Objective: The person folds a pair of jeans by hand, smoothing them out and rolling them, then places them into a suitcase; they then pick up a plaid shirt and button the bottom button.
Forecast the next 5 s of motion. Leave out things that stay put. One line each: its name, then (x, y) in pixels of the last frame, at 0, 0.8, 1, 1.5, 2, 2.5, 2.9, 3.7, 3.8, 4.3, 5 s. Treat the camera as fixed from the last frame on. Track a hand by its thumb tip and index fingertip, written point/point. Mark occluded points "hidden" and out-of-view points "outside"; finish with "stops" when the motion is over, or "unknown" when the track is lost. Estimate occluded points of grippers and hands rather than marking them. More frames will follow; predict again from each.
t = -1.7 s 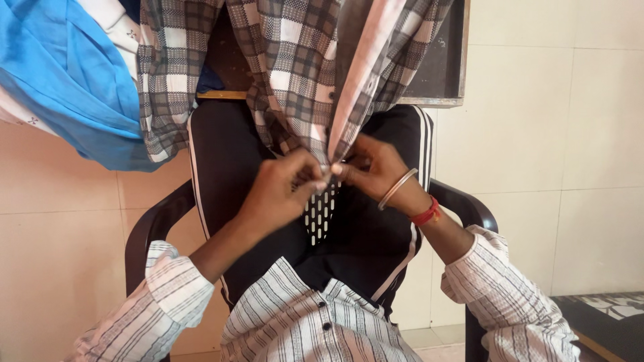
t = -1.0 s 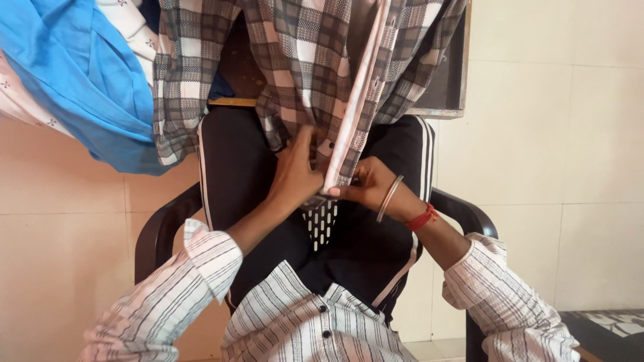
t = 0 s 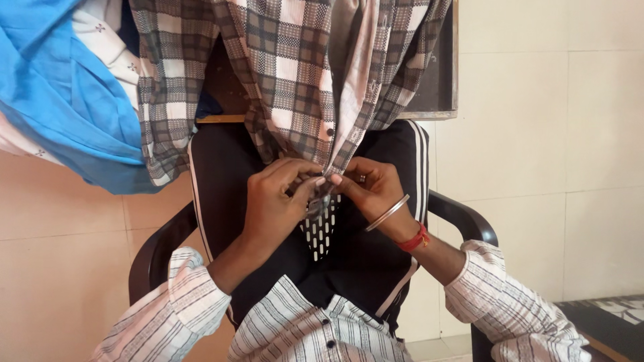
left hand: (318, 179)/(320, 166) (312, 176)/(321, 166) (312, 173)/(320, 163) (320, 175)/(317, 160) (313, 172)/(315, 165) (321, 180)/(317, 178) (325, 179)/(320, 176) (329, 187)/(326, 180) (333, 193)/(329, 185) (327, 194)/(330, 183) (318, 191)/(332, 181)
right hand: (333, 178)/(329, 177) (339, 177)/(323, 175) (337, 178)/(322, 173) (336, 181)/(322, 168) (333, 179)/(321, 170) (327, 184)/(332, 181) (329, 187)/(331, 181) (339, 167)/(341, 158) (339, 165)/(341, 155) (339, 162)/(335, 158) (338, 166)/(333, 161)

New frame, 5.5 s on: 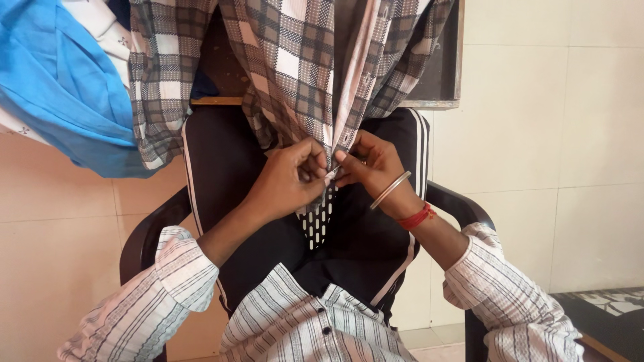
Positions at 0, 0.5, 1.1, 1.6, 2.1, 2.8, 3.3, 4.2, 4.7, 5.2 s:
left hand: (329, 182)/(322, 172) (323, 178)/(324, 171) (320, 177)/(325, 165) (327, 177)/(322, 171) (331, 163)/(320, 153) (323, 156)/(312, 146) (328, 165)/(332, 144) (329, 163)/(332, 147) (330, 163)/(333, 148) (326, 160)/(330, 149)
right hand: (338, 154)/(333, 145) (340, 153)/(334, 144) (338, 152)/(335, 145) (337, 154)/(335, 146) (331, 170)/(329, 164) (329, 188)/(320, 181) (340, 156)/(344, 150) (336, 160)/(336, 156) stops

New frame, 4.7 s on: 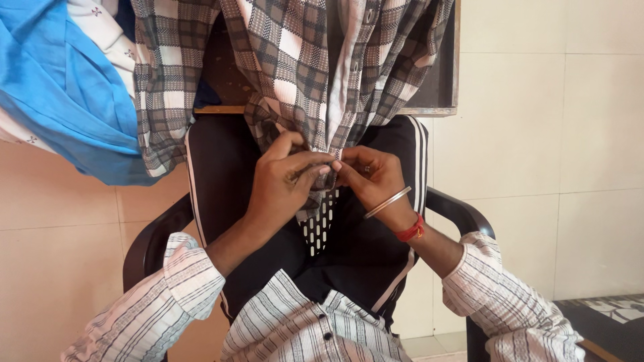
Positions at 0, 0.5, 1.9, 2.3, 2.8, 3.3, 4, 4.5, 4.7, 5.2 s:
left hand: (328, 168)/(330, 154) (323, 165)/(327, 155) (311, 161)/(316, 151) (315, 164)/(321, 154) (316, 167)/(322, 162) (319, 171)/(320, 167) (319, 169)/(316, 164) (320, 167)/(315, 161) (316, 168)/(316, 163) (331, 175)/(323, 166)
right hand: (335, 164)/(332, 159) (335, 166)/(330, 161) (331, 168)/(318, 160) (331, 167)/(324, 165) (329, 171)/(328, 170) (328, 173)/(335, 173) (327, 176)/(332, 174) (330, 173)/(329, 173) (329, 169)/(330, 171) (338, 158)/(338, 159)

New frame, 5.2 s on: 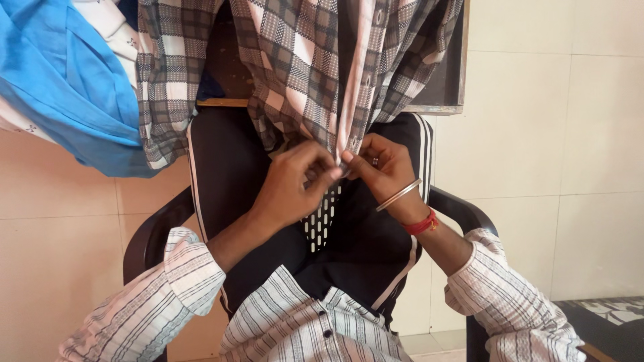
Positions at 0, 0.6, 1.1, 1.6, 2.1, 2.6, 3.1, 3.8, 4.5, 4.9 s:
left hand: (338, 172)/(330, 163) (323, 158)/(314, 144) (334, 176)/(328, 160) (316, 155)/(317, 145) (311, 149)/(315, 138) (334, 168)/(333, 158) (329, 161)/(331, 154) (325, 160)/(329, 153) (320, 163)/(323, 149) (315, 161)/(321, 153)
right hand: (345, 156)/(345, 157) (322, 211)/(324, 209) (372, 149)/(369, 140) (352, 157)/(349, 156) (351, 152)/(353, 153) (351, 156)/(360, 162) (341, 164)/(337, 160) (337, 166)/(332, 161) (337, 168)/(327, 159) (335, 172)/(324, 160)

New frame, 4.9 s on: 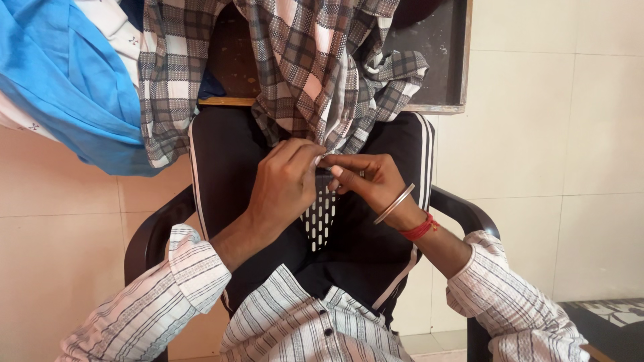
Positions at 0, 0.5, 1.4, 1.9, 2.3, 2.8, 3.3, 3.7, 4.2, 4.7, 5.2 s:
left hand: (315, 160)/(321, 152) (320, 160)/(321, 157) (328, 154)/(327, 146) (327, 156)/(326, 153) (339, 195)/(338, 189) (333, 164)/(324, 162) (317, 152)/(317, 140) (319, 155)/(322, 154) (320, 152)/(311, 127) (331, 165)/(334, 153) (332, 163)/(337, 151)
right hand: (336, 170)/(325, 158) (333, 169)/(333, 165) (339, 167)/(338, 168) (332, 173)/(332, 174) (339, 161)/(342, 161) (345, 159)/(341, 154) (344, 159)/(343, 154) (346, 159)/(345, 154) (347, 153)/(349, 153) (344, 156)/(346, 159) (342, 158)/(337, 158)

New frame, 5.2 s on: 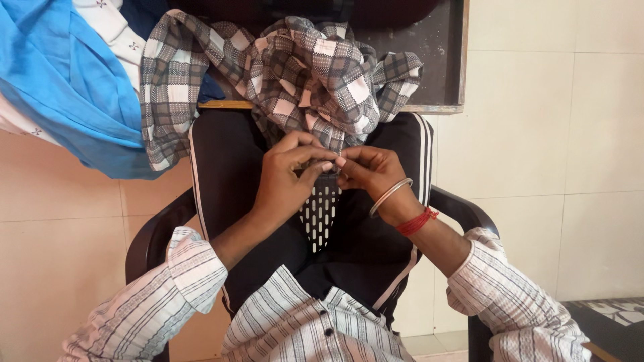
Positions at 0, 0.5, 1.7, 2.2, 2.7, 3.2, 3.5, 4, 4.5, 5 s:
left hand: (330, 165)/(335, 153) (319, 158)/(325, 149) (322, 162)/(321, 153) (319, 160)/(318, 151) (317, 158)/(316, 152) (315, 159)/(316, 150) (315, 161)/(316, 155) (315, 169)/(313, 164) (317, 163)/(316, 160) (328, 170)/(321, 163)
right hand: (340, 160)/(336, 160) (342, 160)/(334, 159) (343, 160)/(329, 158) (340, 163)/(326, 159) (336, 167)/(323, 159) (334, 167)/(323, 159) (331, 171)/(322, 160) (329, 171)/(322, 167) (327, 173)/(325, 166) (327, 175)/(333, 169)

